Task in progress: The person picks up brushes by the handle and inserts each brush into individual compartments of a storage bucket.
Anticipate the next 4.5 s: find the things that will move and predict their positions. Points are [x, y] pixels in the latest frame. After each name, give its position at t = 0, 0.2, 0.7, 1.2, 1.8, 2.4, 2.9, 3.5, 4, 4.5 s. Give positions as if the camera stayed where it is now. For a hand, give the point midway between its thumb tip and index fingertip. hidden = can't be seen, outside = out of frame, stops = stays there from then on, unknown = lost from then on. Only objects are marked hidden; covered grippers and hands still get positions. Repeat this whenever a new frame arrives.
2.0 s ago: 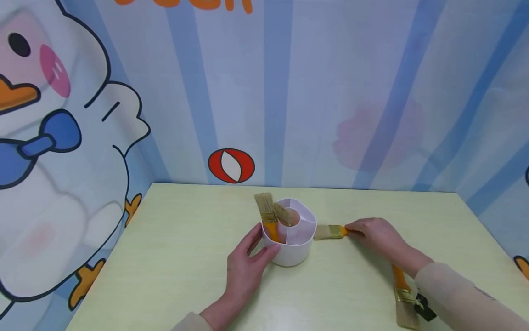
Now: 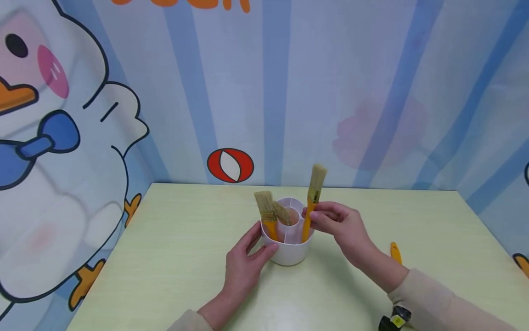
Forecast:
orange-handled paintbrush: [312, 203] [308, 210] [303, 217] [283, 239] [282, 228] stops
left hand: [268, 226] [268, 226] [268, 225] [268, 225] [267, 224] [267, 233] [266, 227] [267, 240] [271, 238] [268, 228]
right hand: [306, 208] [304, 213] [303, 219] [304, 217] [324, 211] [342, 212] [353, 220] [361, 222] [361, 232] [372, 251]

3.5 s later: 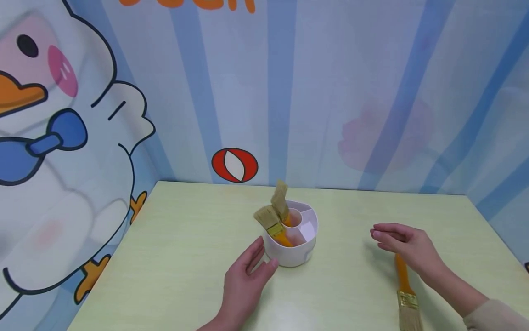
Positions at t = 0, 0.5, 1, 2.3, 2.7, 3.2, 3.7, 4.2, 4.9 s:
orange-handled paintbrush: [406, 291] [406, 291] [406, 291] [396, 282] [370, 265] [363, 259] [363, 260] [353, 255] [349, 252]
left hand: [269, 241] [273, 239] [270, 229] [270, 225] [270, 225] [270, 223] stops
right hand: [365, 225] [365, 236] [376, 255] [378, 271] [356, 256] [351, 250] [356, 258] [345, 254] [343, 251]

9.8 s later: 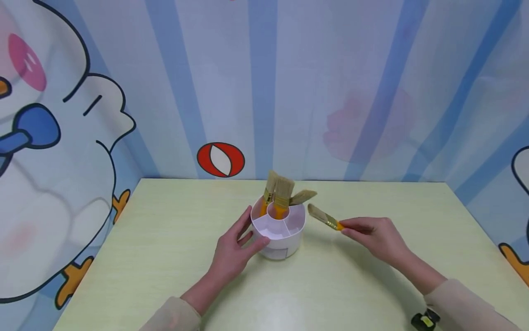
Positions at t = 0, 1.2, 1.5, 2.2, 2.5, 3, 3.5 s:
orange-handled paintbrush: [336, 224] [311, 201] [306, 194] [304, 181] [300, 189] [300, 199] [295, 204]
right hand: [334, 225] [307, 201] [303, 193] [301, 182] [299, 191] [298, 204] [297, 208]

